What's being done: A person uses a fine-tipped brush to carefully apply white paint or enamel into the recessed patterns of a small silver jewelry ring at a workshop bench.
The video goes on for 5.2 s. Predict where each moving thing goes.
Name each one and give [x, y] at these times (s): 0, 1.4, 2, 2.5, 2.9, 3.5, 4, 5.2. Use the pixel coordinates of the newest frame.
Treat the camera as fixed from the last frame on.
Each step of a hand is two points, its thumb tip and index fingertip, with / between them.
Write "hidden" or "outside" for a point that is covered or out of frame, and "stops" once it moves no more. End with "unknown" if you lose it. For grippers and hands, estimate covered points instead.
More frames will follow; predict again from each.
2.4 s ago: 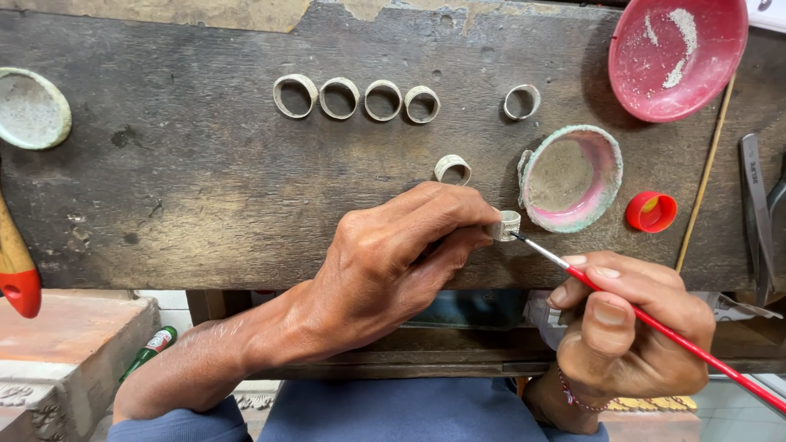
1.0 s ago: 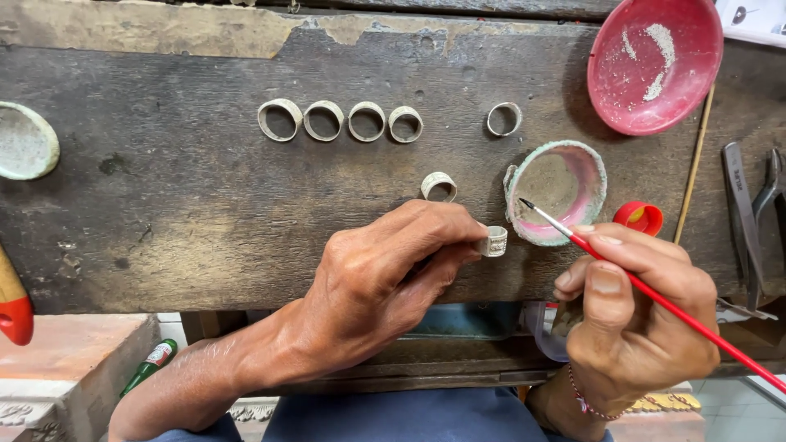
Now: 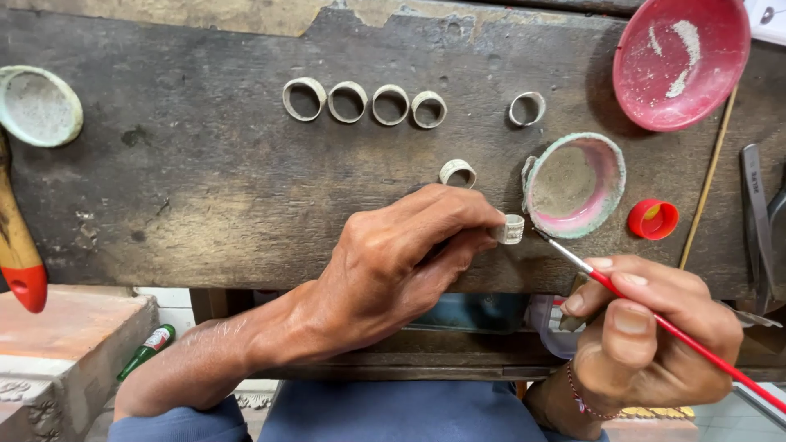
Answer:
red fine-tipped paintbrush: [664, 324] [650, 331] [652, 331] [655, 330] [651, 328] [685, 287] [668, 280] [661, 333]
right hand: [631, 295]/[630, 282] [610, 300]/[611, 292] [613, 299]/[614, 291] [613, 298]/[614, 292] [613, 298]/[613, 289] [648, 254]/[647, 244] [628, 244]/[627, 234] [610, 299]/[614, 285]

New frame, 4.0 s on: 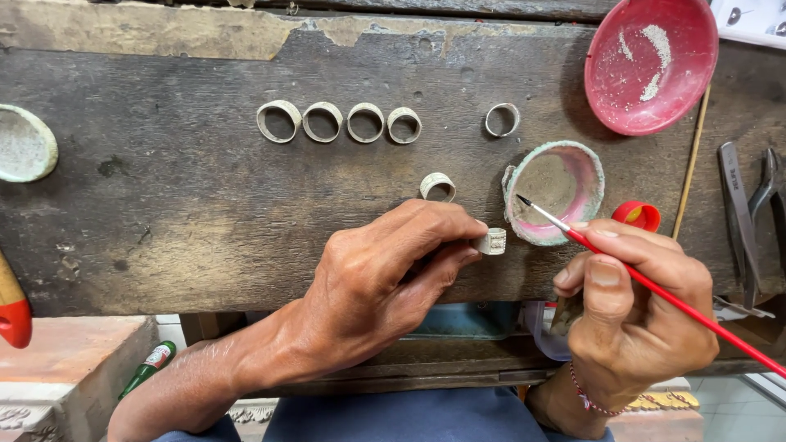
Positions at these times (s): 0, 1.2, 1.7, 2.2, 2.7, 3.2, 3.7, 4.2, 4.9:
red fine-tipped paintbrush: [650, 285] [645, 338] [645, 336] [642, 333] [638, 335] [638, 334] [648, 333] [661, 307] [645, 289]
right hand: [608, 251]/[608, 240] [594, 306]/[597, 291] [593, 303]/[591, 289] [593, 299]/[592, 290] [593, 304]/[590, 290] [593, 303]/[590, 289] [606, 304]/[609, 294] [619, 279]/[618, 265] [603, 258]/[603, 246]

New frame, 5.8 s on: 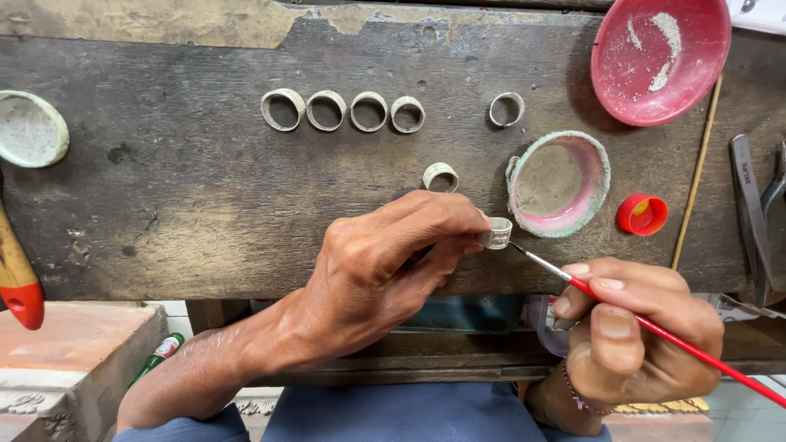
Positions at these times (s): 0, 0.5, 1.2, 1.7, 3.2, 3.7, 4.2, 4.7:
red fine-tipped paintbrush: [650, 324] [645, 324] [639, 323] [640, 320] [641, 318] [644, 317] [644, 321] [673, 338]
right hand: [612, 297]/[614, 290] [602, 296]/[603, 287] [599, 294]/[597, 285] [601, 293]/[601, 285] [604, 291]/[604, 283] [606, 291]/[604, 284] [605, 294]/[603, 285] [634, 307]/[637, 289]

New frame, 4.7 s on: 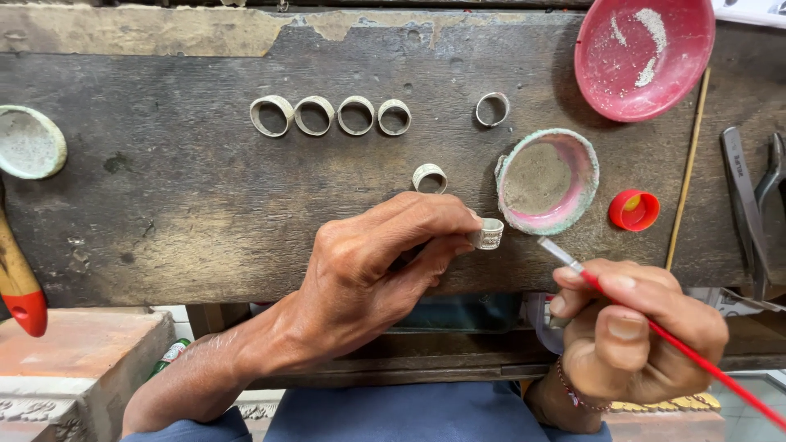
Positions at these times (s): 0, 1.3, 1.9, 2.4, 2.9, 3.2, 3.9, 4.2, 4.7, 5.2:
patterned silver ring: [489, 235] [483, 261] [480, 252] [477, 238] [476, 236] [477, 235] [473, 238] [474, 237] [474, 236] [471, 242]
red fine-tipped paintbrush: [662, 334] [553, 289] [653, 307] [660, 270] [646, 257] [645, 257] [646, 268] [640, 265] [649, 271] [633, 337]
left hand: [457, 240]/[472, 233] [467, 270]/[473, 251] [468, 265]/[469, 246] [464, 253]/[462, 231] [460, 248]/[462, 232] [460, 248]/[463, 232] [459, 249]/[459, 237] stops
right hand: [623, 303]/[627, 286] [502, 268]/[530, 244] [643, 307]/[651, 242] [624, 246]/[621, 236] [612, 235]/[615, 224] [612, 234]/[613, 224] [609, 245]/[613, 231] [604, 242]/[609, 231] [622, 255]/[625, 240] [596, 305]/[600, 296]

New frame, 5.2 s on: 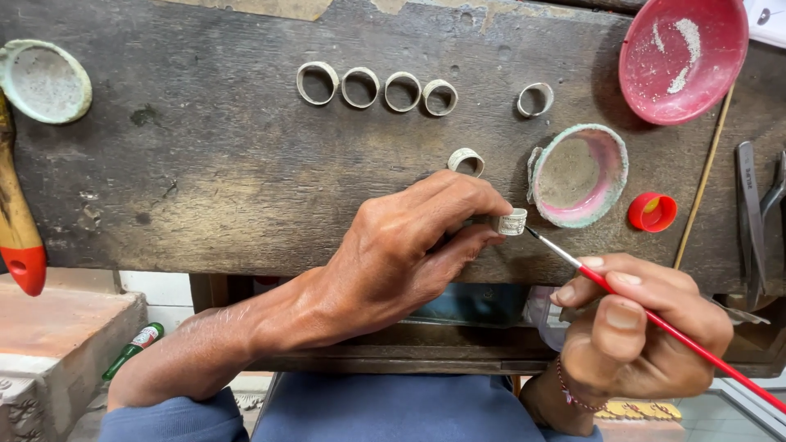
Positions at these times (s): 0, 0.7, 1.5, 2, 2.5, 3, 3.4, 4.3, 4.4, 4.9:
red fine-tipped paintbrush: [660, 324] [652, 316] [653, 316] [654, 319] [650, 321] [647, 317] [655, 324] [654, 327] [662, 329] [680, 274]
right hand: [625, 292]/[626, 285] [614, 287]/[618, 280] [619, 288]/[619, 280] [625, 291]/[632, 286] [611, 287]/[616, 283] [610, 286]/[615, 281] [625, 292]/[625, 289] [620, 293]/[623, 292] [631, 297]/[634, 291] [644, 244]/[643, 236]

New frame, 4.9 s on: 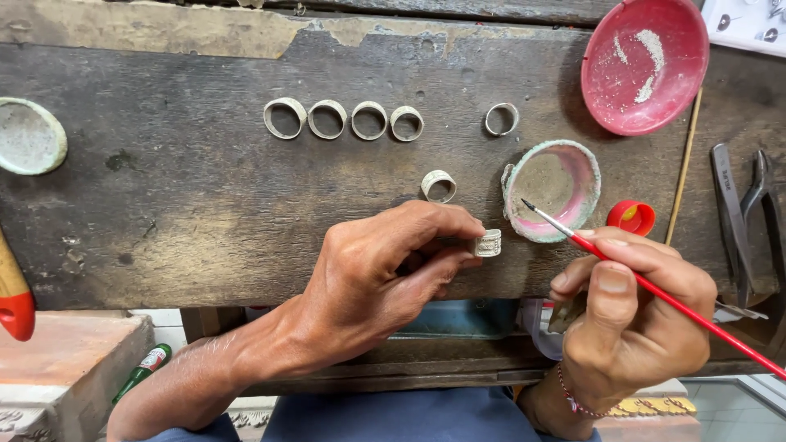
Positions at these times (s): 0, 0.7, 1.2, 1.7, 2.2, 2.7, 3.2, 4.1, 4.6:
red fine-tipped paintbrush: [652, 289] [640, 279] [651, 310] [631, 332] [630, 328] [626, 326] [622, 324] [630, 327] [628, 327]
right hand: [614, 260]/[616, 249] [602, 252]/[605, 240] [625, 290]/[627, 279] [595, 304]/[597, 296] [594, 304]/[597, 294] [593, 300]/[596, 295] [590, 301]/[595, 293] [601, 297]/[600, 297] [598, 299]/[597, 295]

